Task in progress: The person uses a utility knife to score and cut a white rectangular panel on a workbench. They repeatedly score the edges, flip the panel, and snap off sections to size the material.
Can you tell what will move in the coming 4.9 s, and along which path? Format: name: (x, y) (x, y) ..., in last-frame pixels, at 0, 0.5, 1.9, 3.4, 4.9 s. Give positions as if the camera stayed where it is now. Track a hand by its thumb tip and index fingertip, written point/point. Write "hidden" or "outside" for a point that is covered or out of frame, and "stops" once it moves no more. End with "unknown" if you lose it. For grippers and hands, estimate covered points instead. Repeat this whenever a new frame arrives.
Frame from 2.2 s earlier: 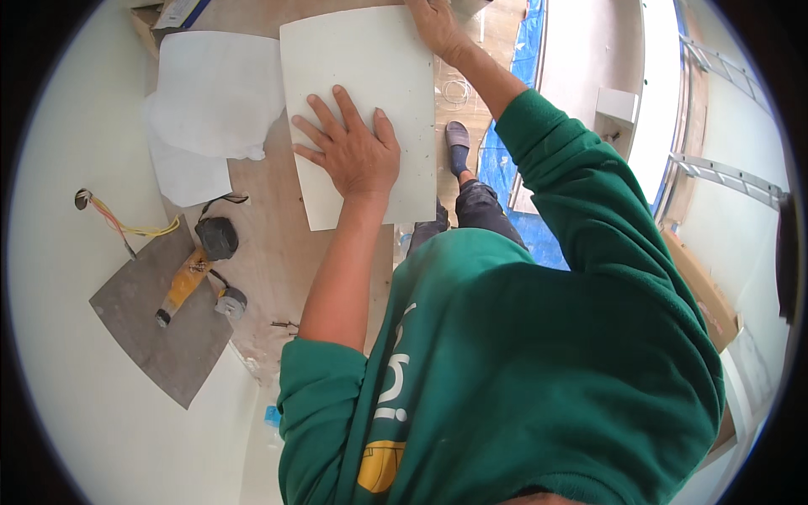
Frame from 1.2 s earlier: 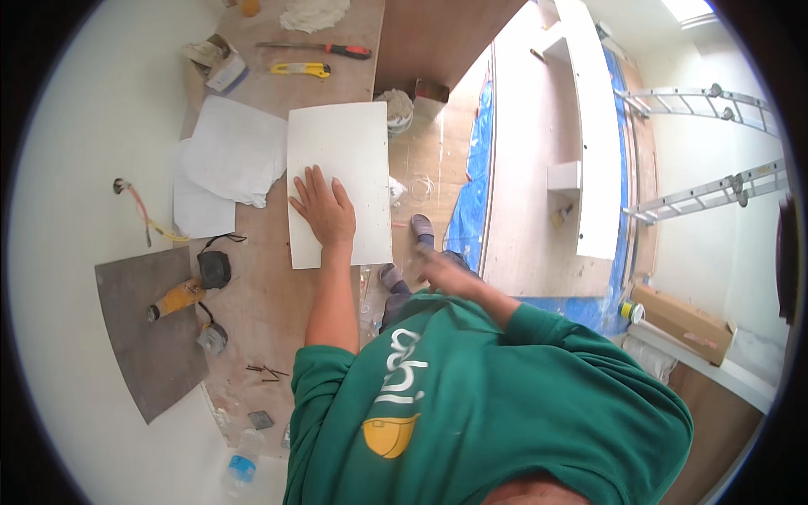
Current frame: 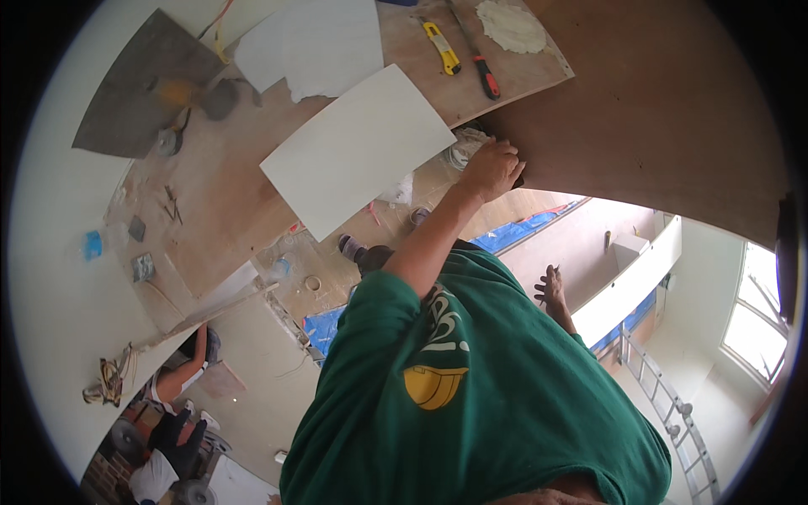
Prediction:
white laminated wooden panel: (357, 151) (357, 151) (357, 151) (352, 151) (340, 149)
folded dark sandpaper: (555, 271) (555, 256) (534, 258) (466, 286) (436, 259)
left hand: (509, 165)/(508, 152) (375, 122)/(351, 99) (301, 237)/(296, 231) (274, 164)/(276, 165) (272, 172)/(277, 164)
right hand: (549, 265)/(551, 268) (547, 252)/(548, 254) (522, 252)/(524, 255) (446, 279)/(466, 279) (415, 254)/(438, 251)

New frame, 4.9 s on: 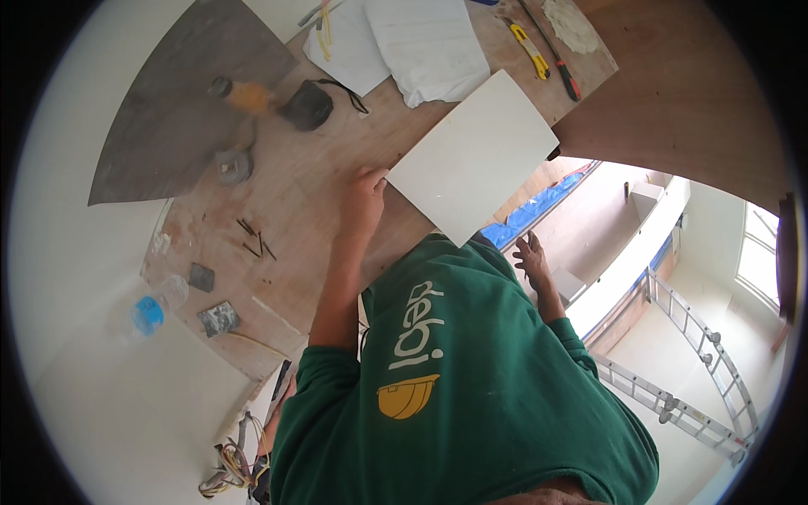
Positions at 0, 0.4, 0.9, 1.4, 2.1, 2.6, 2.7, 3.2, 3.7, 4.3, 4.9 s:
folded dark sandpaper: (532, 240) (521, 234) (515, 211) (499, 200) (469, 201) (515, 159) (487, 191) (490, 189) (457, 227) (551, 164) (524, 103)
left hand: (383, 180)/(386, 171) (373, 180)/(378, 170) (347, 147)/(351, 146) (389, 110)/(374, 103) (448, 130)/(430, 106) (457, 142)/(440, 111) (453, 142)/(437, 111) unknown
right hand: (518, 239)/(527, 232) (509, 233)/(517, 226) (509, 209)/(504, 205) (498, 195)/(489, 194) (470, 194)/(479, 192) (515, 152)/(522, 155) (487, 180)/(502, 178) (489, 176)/(501, 172) (452, 217)/(461, 211) (542, 166)/(544, 151) (521, 115)/(518, 92)

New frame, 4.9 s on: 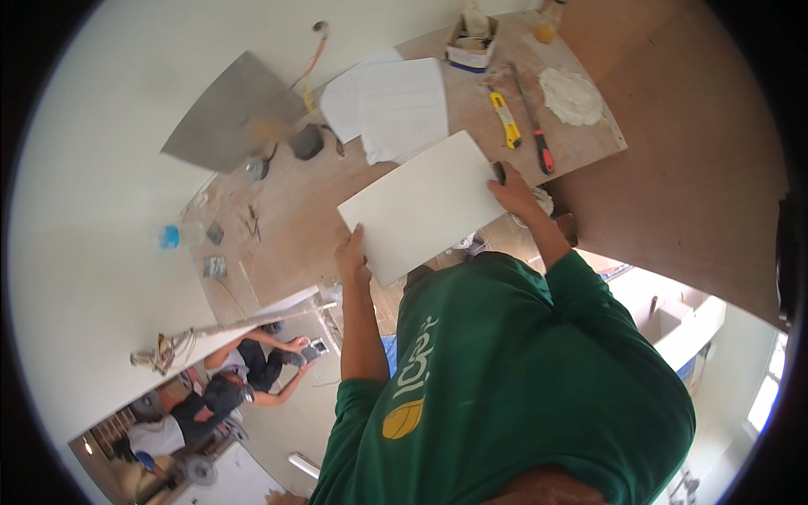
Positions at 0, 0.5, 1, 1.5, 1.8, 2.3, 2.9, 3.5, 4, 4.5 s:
white laminated wooden panel: (423, 206) (433, 198) (431, 229) (391, 233) (394, 218) (431, 212) (409, 215) (431, 201) (419, 210) (433, 222)
folded dark sandpaper: (500, 173) (540, 177) (528, 198) (537, 243) (426, 362) (437, 346) (559, 205) (530, 191) (545, 283) (465, 267)
left hand: (361, 226)/(364, 231) (369, 250)/(349, 226) (360, 279)/(346, 254) (356, 285)/(346, 259) (368, 274)/(363, 246) (402, 267)/(401, 244) (374, 266)/(376, 236) (399, 216)/(396, 181) (433, 194)/(440, 185) (481, 194)/(494, 172)
right hand: (490, 183)/(499, 162) (522, 185)/(537, 151) (514, 192)/(518, 171) (529, 235)/(532, 208) (411, 350)/(400, 313) (424, 338)/(428, 304) (543, 215)/(561, 183) (525, 196)/(525, 176) (544, 280)/(543, 274) (462, 264)/(469, 258)

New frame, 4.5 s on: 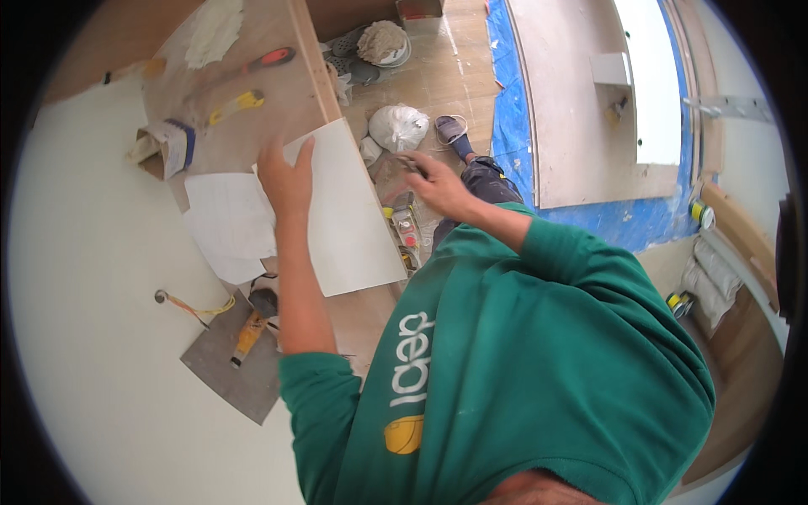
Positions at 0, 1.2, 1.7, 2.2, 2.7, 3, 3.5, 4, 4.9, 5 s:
folded dark sandpaper: (412, 165) (356, 163) (358, 158) (350, 142) (354, 162) (354, 157) (214, 91) (261, 151) stops
left hand: (315, 143)/(289, 126) (328, 164)/(296, 154) (328, 163)/(296, 154) unknown
right hand: (404, 172)/(403, 156) (353, 160)/(348, 135) (353, 157)/(347, 131) (350, 150)/(345, 126) (350, 157)/(344, 133) (348, 153)/(342, 129) (209, 111)/(197, 82) (362, 165)/(359, 140) (266, 80)/(263, 66) (254, 80)/(248, 67)

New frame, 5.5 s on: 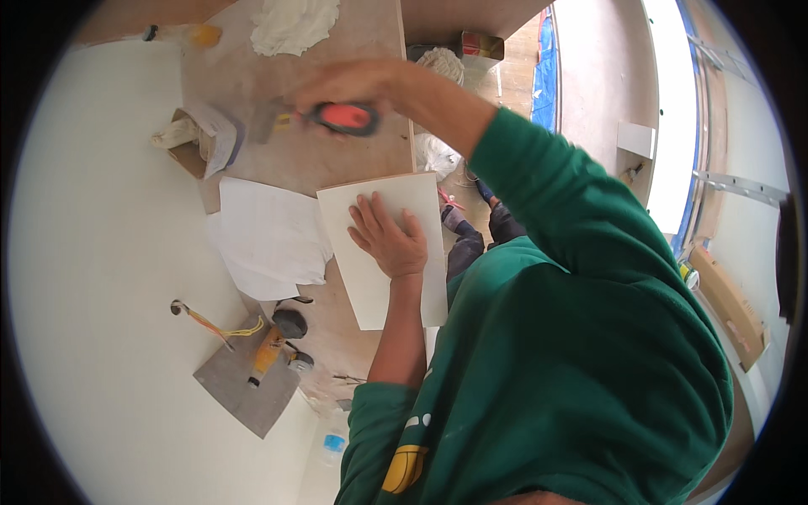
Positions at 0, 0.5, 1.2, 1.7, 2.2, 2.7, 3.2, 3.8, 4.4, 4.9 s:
metal file with red and black handle: (322, 114) (420, 217) (448, 245) (448, 242) (448, 234) (453, 235) (453, 251) (455, 226) (451, 228) (462, 213)
right hand: (291, 109)/(295, 123) (388, 185)/(367, 165) (439, 248)/(445, 208) (441, 243)/(447, 206) (437, 229)/(445, 194) (435, 229)/(441, 196) (431, 240)/(443, 202) (428, 223)/(439, 190) (431, 225)/(437, 191) (448, 207)/(460, 178)

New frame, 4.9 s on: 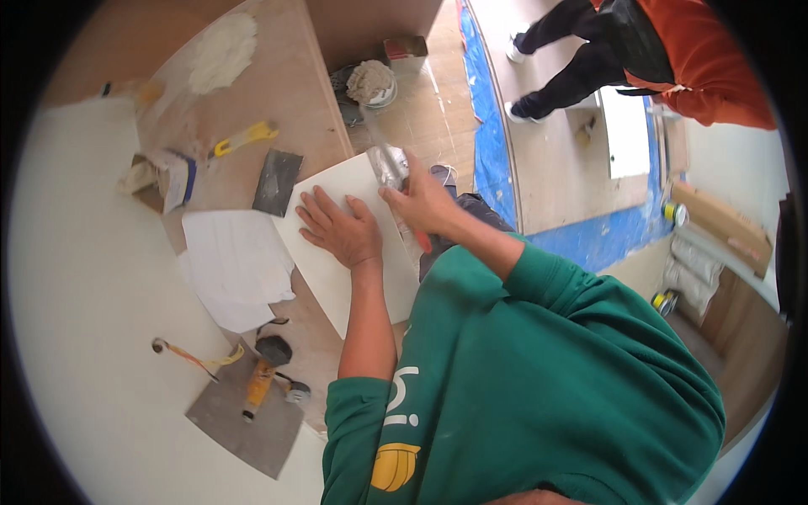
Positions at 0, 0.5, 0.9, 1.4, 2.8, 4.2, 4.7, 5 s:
white laminated wooden panel: (351, 240) (352, 250) (354, 249) (355, 245) (408, 444) (328, 250) stops
folded dark sandpaper: (278, 182) (278, 182) (278, 182) (276, 196) (223, 135) stops
metal file with red and black handle: (398, 179) (337, 135) (328, 110) (229, 90) (229, 90) (229, 90) (233, 73) (278, 105)
left hand: (349, 197)/(315, 188) (351, 197)/(318, 191) (364, 227)/(342, 231) (416, 288)/(411, 264) (422, 435)/(385, 446) (406, 279)/(410, 263) (410, 267)/(413, 257) (395, 259)/(400, 249)
right hand: (392, 186)/(398, 158) (367, 150)/(379, 145) (349, 125)/(363, 115) (288, 180)/(252, 179) (415, 424)/(368, 428) (303, 72)/(302, 64) (255, 60)/(243, 55) (297, 83)/(300, 78)

